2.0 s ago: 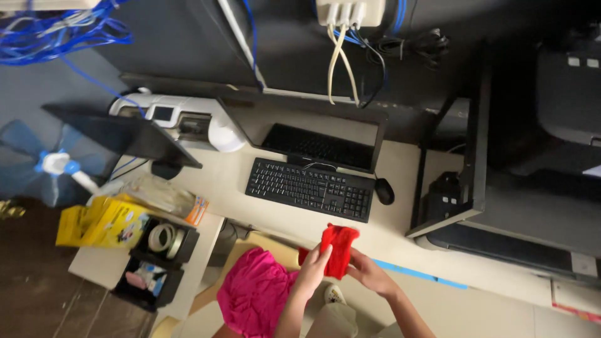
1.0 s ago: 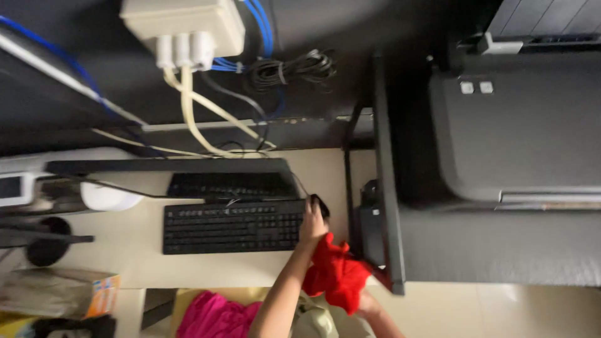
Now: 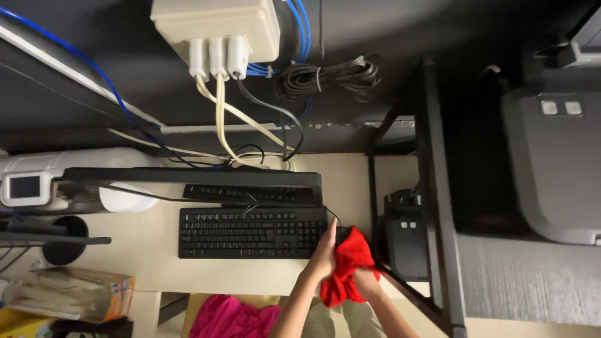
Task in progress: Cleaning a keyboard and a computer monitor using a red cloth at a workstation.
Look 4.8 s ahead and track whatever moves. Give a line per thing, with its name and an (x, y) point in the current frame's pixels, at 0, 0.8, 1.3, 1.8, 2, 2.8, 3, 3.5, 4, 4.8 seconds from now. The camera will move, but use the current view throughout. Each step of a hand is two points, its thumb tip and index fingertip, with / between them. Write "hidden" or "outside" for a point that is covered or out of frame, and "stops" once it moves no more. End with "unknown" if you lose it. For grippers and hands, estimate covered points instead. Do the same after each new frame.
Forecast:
red cloth: (348, 266) (355, 256) (362, 262) (353, 257) (323, 251) (213, 233) (208, 231) (232, 250) (231, 248) (220, 255)
black keyboard: (253, 233) (253, 233) (253, 233) (253, 233) (253, 233) (253, 233) (253, 233) (253, 256) (251, 253) (257, 255)
black computer mouse: (342, 235) (347, 233) (355, 216) (346, 217) stops
left hand: (337, 251)/(335, 220) (352, 241)/(340, 217) (354, 223)/(350, 202) (335, 231)/(333, 216) (293, 242)/(292, 232) (182, 247)/(172, 245) (183, 248)/(171, 244) (180, 248)/(180, 241) (172, 252)/(180, 240) (171, 269)/(178, 255)
right hand: (346, 258)/(344, 251) (354, 202)/(350, 202) (371, 266)/(370, 251) (340, 277)/(340, 263) (312, 280)/(304, 255) (189, 245)/(186, 231) (185, 242)/(182, 229) (222, 263)/(215, 240) (222, 263)/(220, 243) (211, 271)/(213, 264)

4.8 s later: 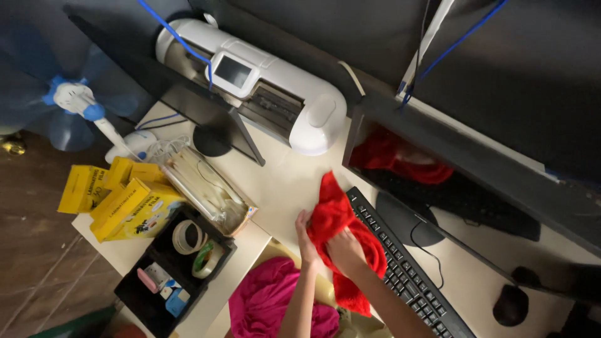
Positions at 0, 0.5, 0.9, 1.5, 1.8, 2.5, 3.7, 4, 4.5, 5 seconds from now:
red cloth: (345, 239) (347, 235) (376, 261) (377, 246) (373, 244) (411, 282) (382, 273) (383, 265) (424, 288) (425, 320)
black keyboard: (391, 272) (399, 272) (399, 272) (400, 272) (402, 274) (393, 274) (390, 276) (393, 274) (407, 275) (407, 281)
left hand: (299, 222)/(304, 209) (311, 222)/(309, 208) (326, 222)/(321, 207) (342, 225)/(322, 206) (346, 229)/(323, 207) (360, 244)/(342, 219) (366, 251)/(354, 230) (367, 259)/(358, 237) (402, 302)/(399, 274) (404, 302)/(401, 274)
right hand: (329, 249)/(331, 241) (339, 252)/(341, 244) (364, 286)/(366, 263) (368, 259)/(376, 246) (360, 251)/(365, 230) (399, 305)/(407, 287) (361, 300)/(369, 294) (370, 301)/(375, 295) (413, 298)/(419, 289) outside

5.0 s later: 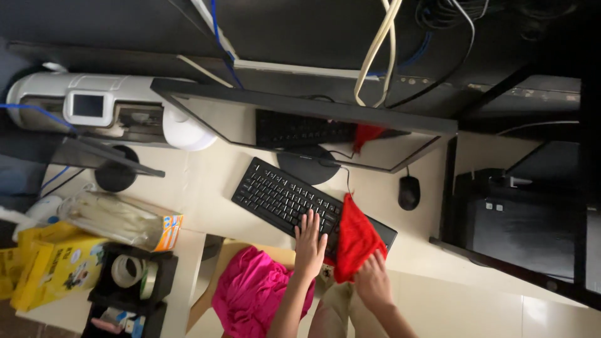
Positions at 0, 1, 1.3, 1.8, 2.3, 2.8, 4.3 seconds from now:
red cloth: (357, 239) (373, 243) (366, 233) (398, 262) (399, 263) (398, 277) (421, 273)
black keyboard: (313, 215) (317, 219) (314, 225) (329, 229) (331, 229) (332, 231) (327, 228)
left hand: (325, 233)/(315, 213) (328, 237)/(317, 214) (327, 241)/(315, 218) (393, 267)/(384, 241) (393, 278)/(393, 259) (413, 296)/(406, 281) (376, 275)/(390, 254)
right hand: (357, 274)/(362, 270) (369, 257)/(379, 246) (372, 244)/(380, 231) (395, 294)/(409, 266) (398, 271)/(407, 262) (423, 277)/(411, 273) (427, 278)/(408, 269)

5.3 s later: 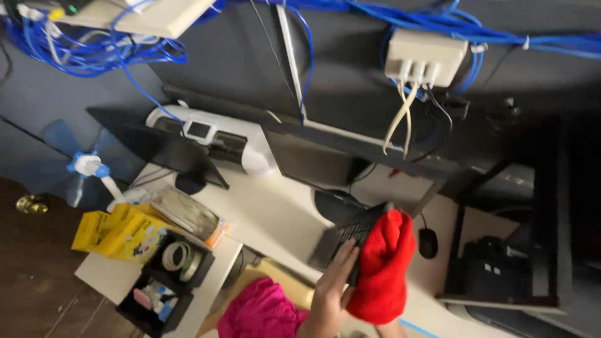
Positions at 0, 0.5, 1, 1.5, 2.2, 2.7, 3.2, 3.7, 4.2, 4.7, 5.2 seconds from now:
red cloth: (385, 268) (317, 266) (295, 231) (283, 205) (325, 228) (310, 237) (316, 236) (325, 245) (289, 245) (355, 272) (297, 255)
black keyboard: (349, 242) (302, 224) (284, 236) (276, 242) (327, 270) stops
left hand: (352, 287)/(357, 251) (288, 229)/(291, 197) (231, 224)/(254, 199) (253, 236)/(250, 201) (263, 273)/(267, 246) (262, 275)/(267, 250) (263, 276)/(266, 252) (260, 274)/(262, 250) (260, 276)/(263, 252) (260, 266)/(263, 245) (252, 258)/(264, 249)
right hand: (366, 261)/(379, 243) (297, 268)/(304, 245) (274, 248)/(278, 229) (259, 218)/(259, 193) (305, 239)/(302, 230) (274, 238)/(272, 226) (298, 249)/(292, 241) (321, 277)/(310, 261) (267, 263)/(265, 251) (346, 302)/(328, 285) (275, 286)/(262, 267)

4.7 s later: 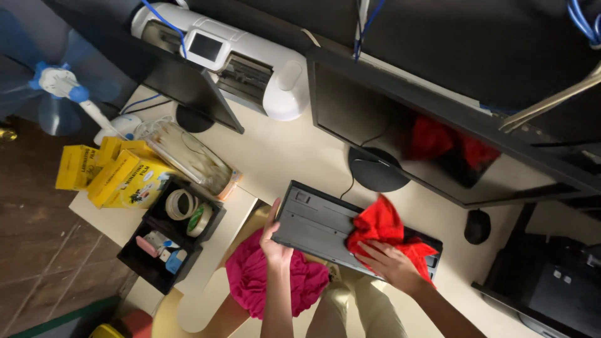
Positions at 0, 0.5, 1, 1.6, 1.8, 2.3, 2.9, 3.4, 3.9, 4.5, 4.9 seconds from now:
red cloth: (387, 239) (322, 218) (399, 243) (385, 227) (403, 238) (430, 264) (441, 284) (383, 254) (410, 264) (482, 282) (451, 281)
black keyboard: (356, 237) (355, 233) (361, 225) (352, 223) (352, 222) (353, 224) (355, 220) (313, 204) (388, 242) (379, 236) (377, 221)
left hand: (277, 226)/(280, 199) (266, 212)/(280, 201) (288, 221)/(298, 209) (329, 237)/(327, 224) (330, 236)/(330, 223) (336, 236)/(332, 219) (329, 230)/(332, 220) (302, 220)/(307, 219) (344, 242)/(357, 221) (369, 257)/(395, 249) (378, 248)/(396, 238)
right hand: (372, 270)/(355, 251) (295, 252)/(280, 232) (372, 261)/(363, 238) (347, 236)/(353, 206) (371, 230)/(381, 205) (396, 254)/(406, 237) (402, 283)/(418, 268) (366, 246)/(374, 234) (439, 252)/(429, 240) (495, 271)/(493, 267) (450, 269)/(458, 258)

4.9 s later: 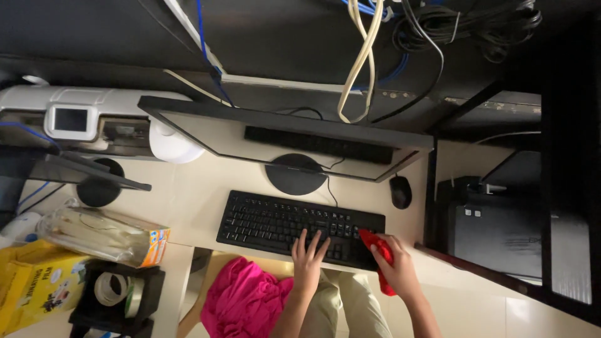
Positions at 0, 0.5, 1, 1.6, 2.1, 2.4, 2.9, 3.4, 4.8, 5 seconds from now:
red cloth: (380, 258) (377, 245) (384, 249) (343, 213) (324, 209) (328, 218) (349, 243) (351, 220) (310, 204) (291, 190)
left hand: (318, 253)/(328, 237) (316, 256)/(327, 238) (325, 258)/(327, 232) (299, 206)/(311, 210) (313, 216)/(317, 222) (309, 183)/(309, 180) (320, 173)/(319, 175) (327, 189)/(333, 190) (322, 212)/(319, 202) (280, 220)/(282, 216)
right hand: (375, 248)/(380, 235) (379, 228)/(376, 221) (385, 228)/(379, 222) (344, 188)/(336, 188) (315, 179)/(312, 180) (316, 190)/(313, 191) (341, 221)/(344, 215) (329, 208)/(333, 194) (301, 217)/(300, 194) (277, 210)/(269, 192)

